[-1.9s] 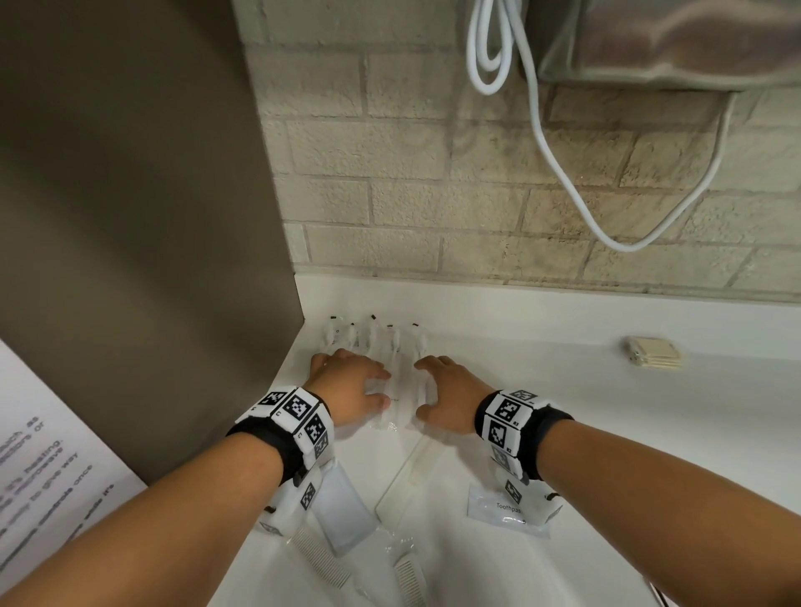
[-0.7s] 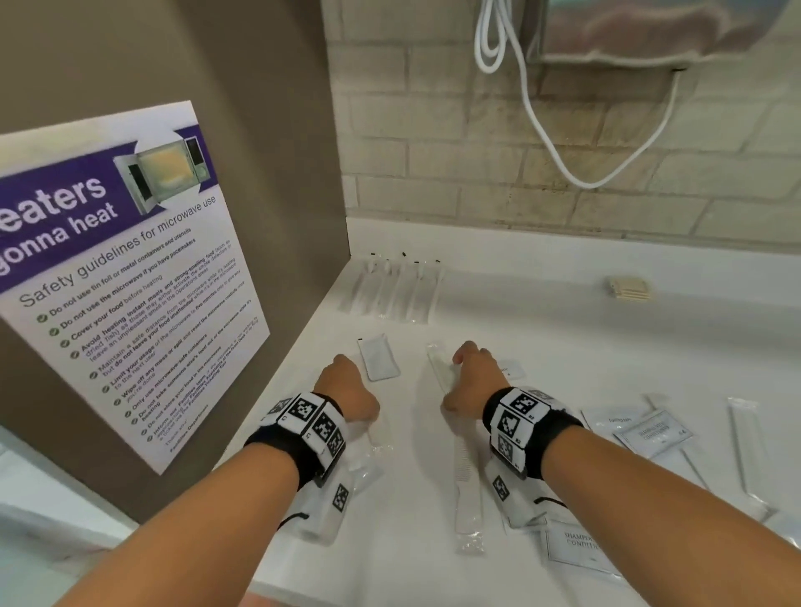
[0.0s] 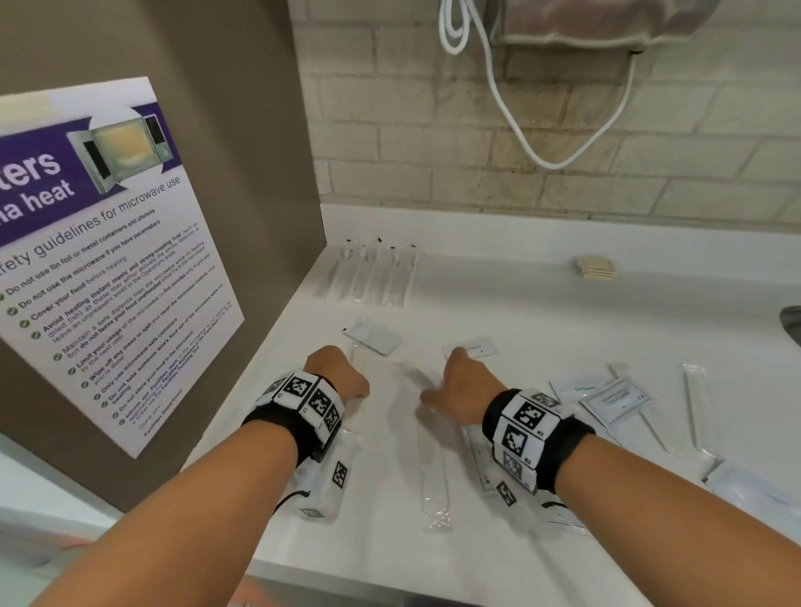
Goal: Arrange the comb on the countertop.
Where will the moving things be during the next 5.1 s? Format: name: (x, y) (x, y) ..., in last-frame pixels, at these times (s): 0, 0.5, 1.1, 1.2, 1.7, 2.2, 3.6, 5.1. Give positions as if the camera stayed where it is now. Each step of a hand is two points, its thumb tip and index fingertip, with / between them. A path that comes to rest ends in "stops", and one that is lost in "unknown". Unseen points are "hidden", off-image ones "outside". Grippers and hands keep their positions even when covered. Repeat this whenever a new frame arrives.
wrapped white comb: (353, 359) (390, 390) (546, 364) (561, 370) (603, 357) (602, 340) (449, 278) (445, 274)
wrapped white comb: (433, 478) (453, 449) hidden hidden hidden hidden hidden (461, 282)
wrapped white comb: (698, 407) (698, 407) (698, 407) (715, 375) (679, 358) (668, 347) (478, 253) (483, 269)
wrapped white comb: (645, 419) (645, 419) (615, 334) (641, 360) hidden hidden hidden hidden
left hand: (369, 391)/(349, 387) (399, 381)/(389, 382) (557, 375)/(559, 369) (578, 379)/(574, 370) (616, 362)/(607, 350) (614, 349)/(602, 335) (459, 278)/(446, 269) (448, 283)/(448, 275)
right hand: (424, 395)/(445, 371) (436, 405)/(465, 373) (611, 354)/(626, 360) (643, 390)/(666, 387) (663, 417)/(704, 389) (676, 407)/(697, 393) (471, 267)/(499, 262) (484, 276)/(488, 272)

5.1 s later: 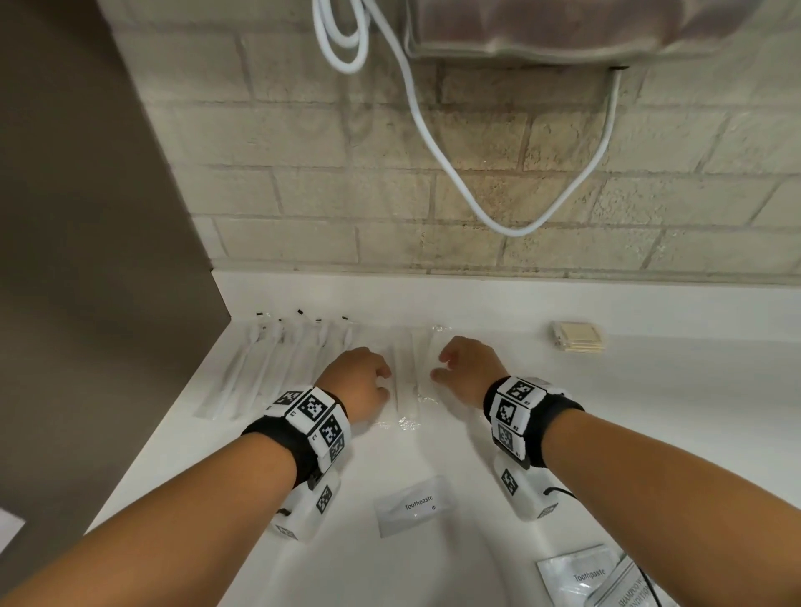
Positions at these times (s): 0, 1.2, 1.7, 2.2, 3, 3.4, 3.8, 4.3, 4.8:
wrapped white comb: (382, 369) (360, 348) (369, 350) stops
wrapped white comb: (404, 379) (386, 368) (403, 345) (423, 352) (434, 353) (433, 353) (447, 357) stops
left hand: (386, 385)/(387, 367) (375, 383)/(377, 373) (421, 379)/(432, 381) (428, 400)/(430, 388) (427, 406)/(423, 379) (423, 405)/(418, 378) (450, 404)/(448, 374) stops
right hand: (434, 369)/(441, 359) (396, 400)/(395, 370) (424, 384)/(427, 369) (449, 390)/(445, 367) (443, 399)/(436, 372) (444, 396)/(440, 368) (489, 401)/(474, 367) (476, 405)/(473, 363) (475, 403)/(473, 365)

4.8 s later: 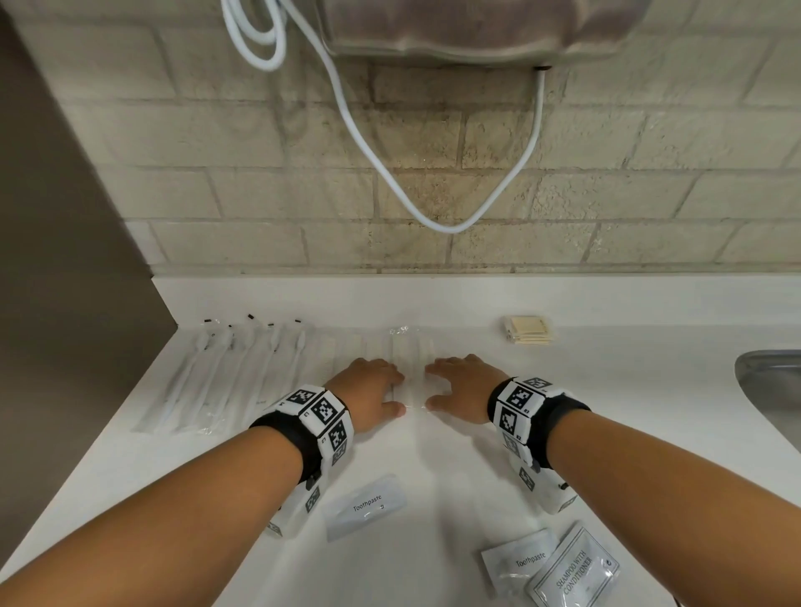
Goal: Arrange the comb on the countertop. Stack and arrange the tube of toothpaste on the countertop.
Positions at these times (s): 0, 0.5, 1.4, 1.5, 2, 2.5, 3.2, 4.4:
wrapped white comb: (370, 348) (370, 348) (323, 373) (326, 372) (342, 366) (346, 366) (348, 363) (375, 371)
white toothpaste sachet: (365, 507) (365, 507) (365, 507) (365, 507) (365, 507) (365, 507) (365, 507) (401, 528)
shampoo and conditioner sachet: (573, 571) (573, 571) (573, 571) (573, 571) (573, 571) (573, 571) (573, 571) outside
left hand: (405, 405)/(404, 374) (336, 381)/(340, 356) (332, 392)/(334, 368) (339, 387)/(342, 363) (350, 395)/(352, 376) (350, 396)/(350, 379) (350, 392)/(352, 374) (393, 546)/(398, 527)
right hand: (426, 399)/(426, 362) (376, 399)/(382, 359) (345, 398)/(350, 366) (354, 396)/(355, 370) (367, 399)/(362, 375) (368, 397)/(361, 368) (369, 396)/(361, 369) outside/(547, 566)

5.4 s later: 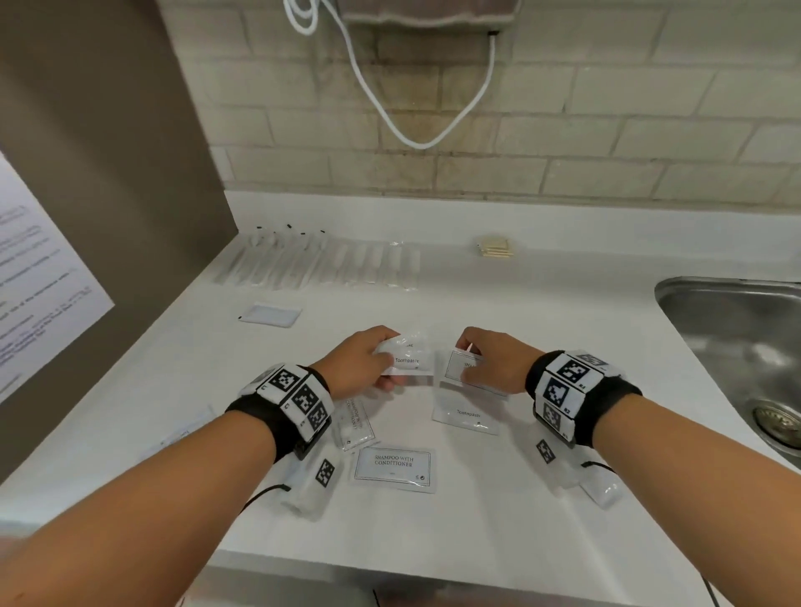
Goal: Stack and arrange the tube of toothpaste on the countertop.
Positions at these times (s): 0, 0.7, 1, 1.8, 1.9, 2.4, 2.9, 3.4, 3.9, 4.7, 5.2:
white toothpaste sachet: (403, 352) (240, 320) (212, 323) (290, 318) (309, 321) (387, 339) (452, 338) (474, 334) (445, 322) (433, 326) (411, 328)
white toothpaste sachet: (411, 363) (253, 326) (230, 331) hidden hidden hidden hidden hidden hidden hidden hidden
white toothpaste sachet: (467, 413) (467, 413) (467, 413) (467, 413) (467, 413) (467, 413) (467, 413) (467, 413) (454, 418) (444, 350) (420, 355)
white toothpaste sachet: (182, 434) (182, 434) (162, 447) (331, 351) (349, 341) (382, 357) hidden hidden hidden hidden hidden
white toothpaste sachet: (599, 482) (599, 482) (599, 482) hidden hidden hidden hidden (555, 441) (536, 437) (505, 429) (505, 429)
shampoo and conditioner sachet: (461, 368) (437, 366) (428, 365) stops
left hand: (388, 358)/(406, 350) (200, 326)/(231, 316) (168, 328)/(202, 318) (261, 322)/(284, 305) (284, 323)/(304, 303) (353, 339)/(385, 325) (442, 331)/(458, 328) (454, 329)/(476, 327) (427, 317)/(447, 311) (406, 329)/(433, 320) (393, 333)/(409, 321)
right hand: (464, 373)/(458, 355) (299, 383)/(285, 358) (202, 442)/(176, 421) (325, 337)/(335, 334) (345, 352)/(341, 329) (394, 370)/(400, 344) (433, 350)/(461, 338) (547, 463)/(557, 414) (468, 432)/(468, 407) (445, 361)/(466, 324) (421, 366)/(428, 328)

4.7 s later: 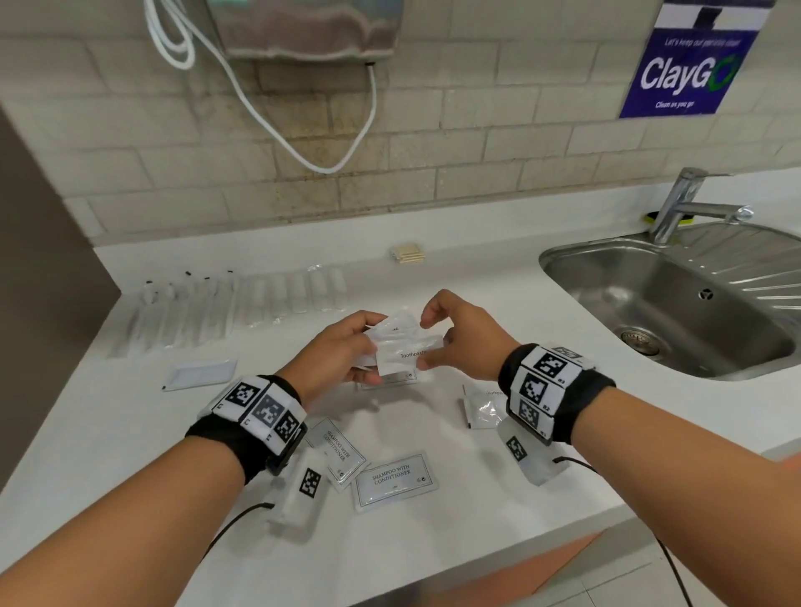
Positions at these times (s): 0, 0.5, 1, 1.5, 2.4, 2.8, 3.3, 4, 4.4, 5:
white toothpaste sachet: (393, 335) (372, 343) (330, 379) (260, 356) (387, 331) (424, 321) (427, 333) (402, 344) (417, 347) (425, 329)
white toothpaste sachet: (408, 355) (387, 366) hidden hidden hidden hidden hidden hidden hidden hidden
white toothpaste sachet: (483, 407) (483, 407) (483, 407) (483, 407) (483, 407) (483, 407) (482, 381) (497, 404) (489, 416) (418, 354)
shampoo and conditioner sachet: hidden hidden hidden hidden hidden hidden (473, 393) (461, 381) (478, 376) (486, 387)
left hand: (373, 345)/(397, 329) (363, 352)/(375, 336) (330, 381)/(332, 386) (248, 356)/(256, 348) (377, 331)/(384, 311) (413, 321)/(423, 305) (415, 331)/(426, 315) (392, 344)/(402, 326) (406, 344)/(418, 328) (411, 324)/(417, 318)
right hand: (416, 364)/(425, 326) (396, 376)/(391, 339) (341, 395)/(331, 361) (290, 363)/(241, 330) (406, 337)/(389, 315) (499, 398)/(484, 364) (494, 393)/(493, 376) (497, 383)/(485, 377) (513, 428)/(507, 405) (437, 359)/(428, 311)

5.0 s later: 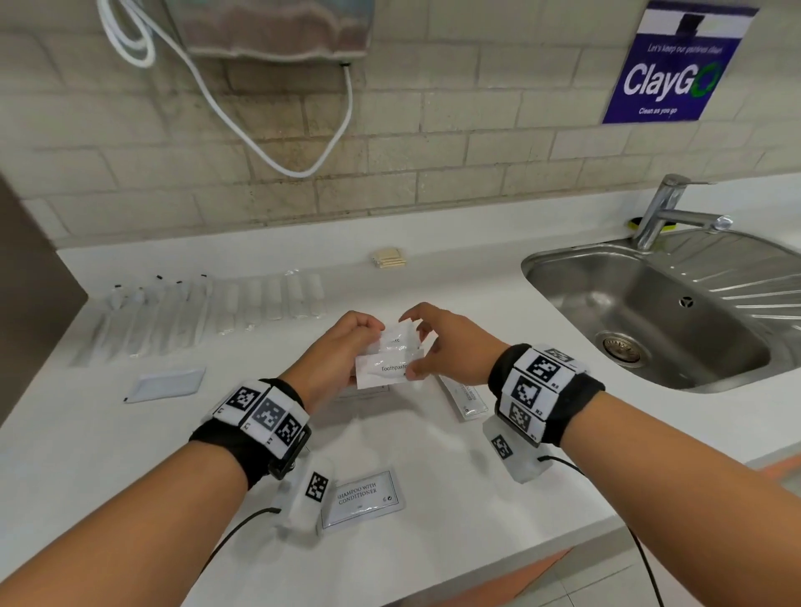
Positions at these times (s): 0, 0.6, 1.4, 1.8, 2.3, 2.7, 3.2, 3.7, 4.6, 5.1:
white toothpaste sachet: (393, 343) (397, 294) (387, 310) (382, 317) (388, 302) (390, 299) (378, 294) hidden hidden hidden
left hand: (379, 338)/(385, 331) (392, 301)/(393, 283) (382, 323)/(379, 303) (366, 316)/(376, 307) (387, 314)/(392, 284) (378, 296)/(382, 286) (372, 301)/(373, 291) unknown
right hand: (405, 374)/(398, 323) (413, 297)/(409, 293) (396, 334)/(381, 310) (392, 316)/(383, 312) (394, 307)/(383, 305) (387, 301)/(380, 305) (375, 299)/(372, 287) unknown

